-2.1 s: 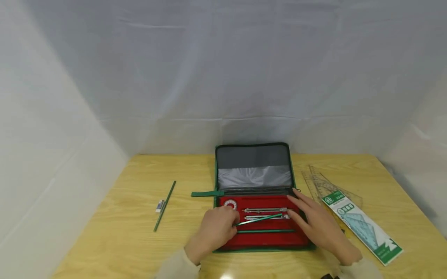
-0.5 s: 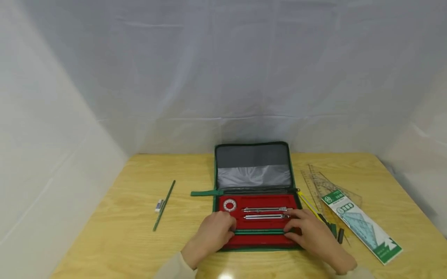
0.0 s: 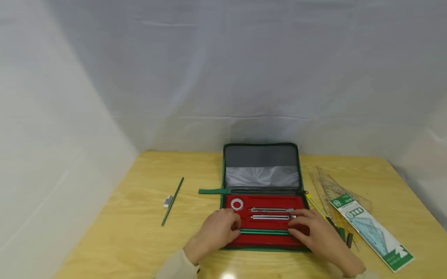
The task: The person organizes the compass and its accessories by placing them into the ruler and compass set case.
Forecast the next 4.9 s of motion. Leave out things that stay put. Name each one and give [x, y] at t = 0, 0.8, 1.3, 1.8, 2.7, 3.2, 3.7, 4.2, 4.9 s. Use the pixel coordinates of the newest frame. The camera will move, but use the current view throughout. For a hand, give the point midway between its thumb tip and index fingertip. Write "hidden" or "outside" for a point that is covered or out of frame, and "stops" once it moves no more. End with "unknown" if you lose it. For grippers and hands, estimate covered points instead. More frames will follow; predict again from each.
green pencil: [172, 201] [172, 201] [172, 201] [170, 201] [175, 202] [208, 201] [252, 215] [271, 233] [269, 236]
left hand: [233, 227] [202, 202] [176, 200] [166, 205] [167, 213] [195, 208] [226, 219] [243, 230] [238, 232]
right hand: [281, 226] [264, 209] [255, 208] [252, 209] [256, 211] [266, 207] [282, 202] [289, 208] [286, 235]

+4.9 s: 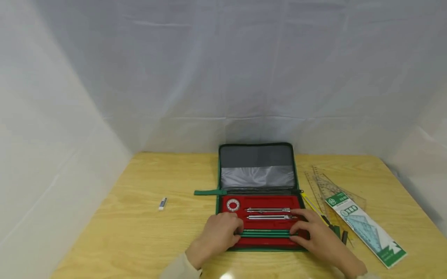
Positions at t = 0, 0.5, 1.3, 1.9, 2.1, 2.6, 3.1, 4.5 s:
white and blue eraser: [163, 204] [163, 204] [163, 204] [163, 203] [163, 203] [163, 202] [168, 202] [235, 220]
left hand: [235, 232] [232, 232] [208, 212] [174, 206] [166, 203] [160, 206] [163, 204] [227, 219]
right hand: [282, 235] [281, 234] [267, 217] [254, 215] [251, 216] [247, 216] [249, 215] [266, 215]

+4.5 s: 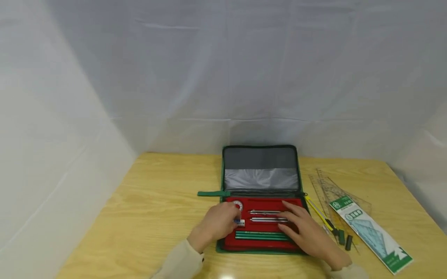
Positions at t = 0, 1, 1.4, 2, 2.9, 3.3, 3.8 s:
left hand: [230, 220] [225, 223] [227, 228] [226, 228] [245, 221] [254, 221] [262, 224]
right hand: [269, 217] [246, 227] [234, 231] [234, 233] [268, 226] [300, 218] [321, 219]

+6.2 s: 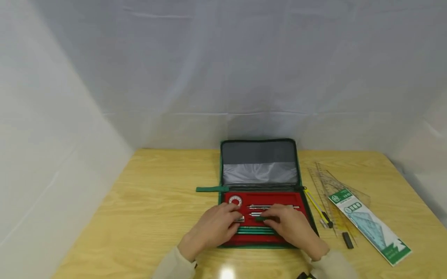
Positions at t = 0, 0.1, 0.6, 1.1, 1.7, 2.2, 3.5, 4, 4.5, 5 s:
small dark lead case: [348, 240] [348, 240] [348, 240] [348, 240] [348, 240] hidden [345, 237] [329, 223] [296, 216] [275, 218]
left hand: [235, 218] [235, 218] [237, 220] [246, 225] [249, 223] [260, 220] [268, 222] [260, 219] [249, 218] [240, 218]
right hand: [255, 217] [253, 218] [250, 219] [255, 222] [262, 219] [290, 215] [333, 235] [316, 222] [285, 216] [266, 218]

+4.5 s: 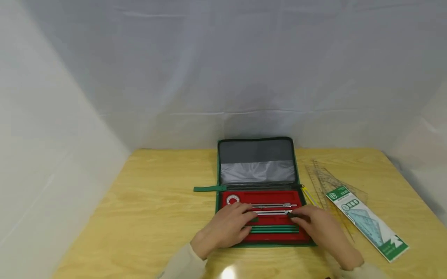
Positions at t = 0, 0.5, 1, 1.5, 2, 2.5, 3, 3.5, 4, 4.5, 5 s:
small dark lead case: [294, 215] [274, 217] [268, 219] stops
yellow utility knife: [309, 198] [309, 198] [309, 198] [309, 198] [309, 198] [309, 198] [309, 198] [309, 198] [309, 198] [321, 205] [320, 205]
left hand: [247, 218] [238, 218] [241, 220] [255, 227] [257, 226] [257, 225] [258, 223] [266, 223] [271, 222] stops
right hand: [283, 215] [264, 217] [261, 218] [266, 219] [265, 222] [264, 222] [269, 217] [292, 207] [308, 206] [308, 209] [309, 213]

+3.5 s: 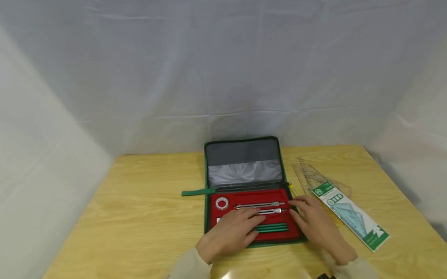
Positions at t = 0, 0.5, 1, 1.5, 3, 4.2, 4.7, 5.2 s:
yellow utility knife: [295, 194] [295, 194] [303, 201] [303, 201] [303, 199] [259, 195] stops
left hand: [255, 223] [260, 221] [261, 222] [259, 223] [252, 223] [231, 212] [238, 210] [243, 206]
right hand: [280, 205] [295, 203] [296, 206] [297, 210] [301, 210] [260, 196] [263, 196] [264, 200]

